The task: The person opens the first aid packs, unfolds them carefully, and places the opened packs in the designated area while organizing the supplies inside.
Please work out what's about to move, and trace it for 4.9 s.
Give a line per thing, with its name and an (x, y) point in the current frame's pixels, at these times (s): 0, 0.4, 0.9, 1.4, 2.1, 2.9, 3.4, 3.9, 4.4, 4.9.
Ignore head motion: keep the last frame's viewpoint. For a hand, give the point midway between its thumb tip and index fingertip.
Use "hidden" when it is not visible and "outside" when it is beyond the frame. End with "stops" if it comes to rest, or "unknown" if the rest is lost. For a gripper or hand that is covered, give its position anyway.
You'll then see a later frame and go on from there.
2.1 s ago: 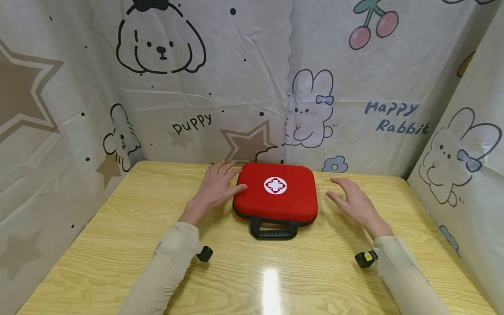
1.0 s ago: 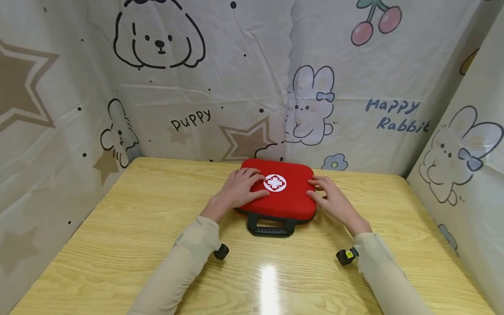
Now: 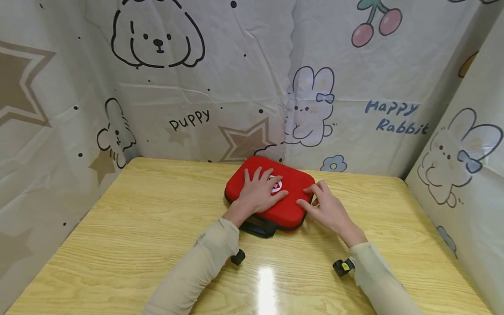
right hand: (299, 196) (315, 184) (314, 185) (313, 188) (318, 194) (320, 206) (317, 212) (313, 218) (309, 223) (305, 226)

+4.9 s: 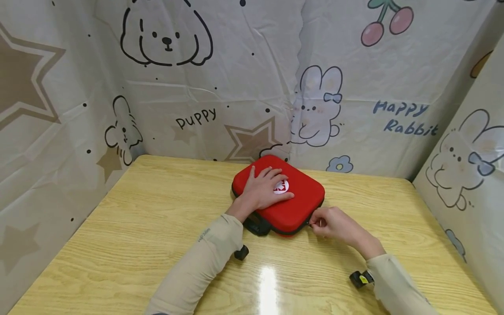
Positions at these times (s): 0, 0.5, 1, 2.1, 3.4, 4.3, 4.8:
right hand: (311, 226) (309, 225) (308, 227) (320, 205) (316, 208) (306, 213) (302, 216)

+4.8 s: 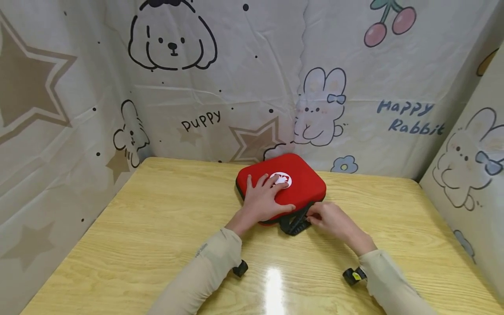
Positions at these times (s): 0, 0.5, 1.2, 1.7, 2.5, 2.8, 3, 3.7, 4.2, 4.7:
red first aid case: (281, 187) (281, 188) (279, 190) (277, 196) (279, 196) (279, 194) (279, 194) (277, 194) (274, 193) (271, 192)
left hand: (289, 193) (290, 193) (288, 198) (286, 206) (294, 208) (295, 205) (295, 205) (296, 205) (297, 199) (296, 195)
right hand: (307, 216) (297, 223) (301, 225) (320, 212) (322, 203) (324, 205) (325, 207) (324, 214) (309, 224) (299, 232)

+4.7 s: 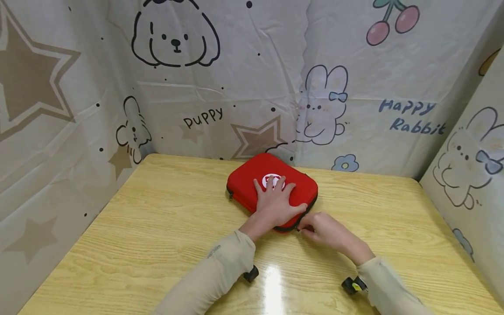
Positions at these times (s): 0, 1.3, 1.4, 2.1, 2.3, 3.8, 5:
red first aid case: (272, 190) (267, 189) (267, 189) (268, 189) (267, 189) (282, 189) (284, 185)
left hand: (297, 193) (288, 196) (287, 196) (288, 195) (288, 195) (272, 186) (290, 204)
right hand: (299, 229) (311, 219) (309, 221) (292, 227) (295, 225) (306, 196) (306, 207)

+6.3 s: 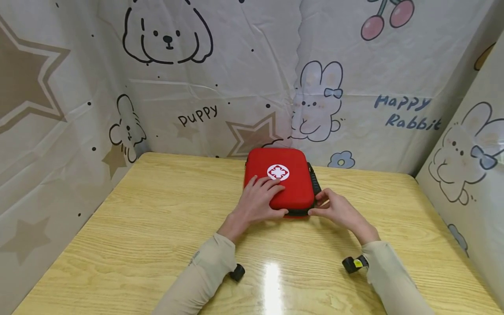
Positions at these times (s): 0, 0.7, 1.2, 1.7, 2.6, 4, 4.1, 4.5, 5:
red first aid case: (278, 181) (276, 176) (276, 178) (266, 181) (248, 183) (249, 184) stops
left hand: (284, 197) (277, 183) (256, 163) (224, 149) (181, 173) (251, 179) (253, 181) (253, 184) (253, 188)
right hand: (310, 204) (307, 205) (308, 204) (308, 204) (311, 204) (314, 201) (314, 201) (312, 194) (307, 195)

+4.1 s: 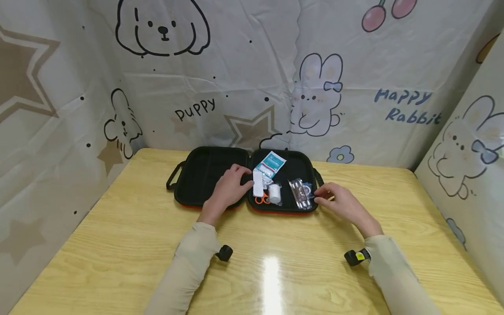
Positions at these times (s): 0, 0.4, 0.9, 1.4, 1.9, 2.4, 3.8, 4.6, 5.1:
red first aid case: (247, 180) (247, 180) (250, 182) (250, 182) (253, 186) (258, 191) stops
small tape roll in clear wrapper: (306, 189) (306, 189) (307, 193) (307, 191) (307, 182) (308, 180) (298, 183) (293, 180) hidden
left hand: (252, 177) (252, 181) (252, 184) (252, 180) (256, 183) (261, 187) (261, 186) stops
right hand: (314, 197) (311, 190) (306, 191) (305, 189) (308, 181) (310, 177) (299, 180) (293, 172) (295, 164)

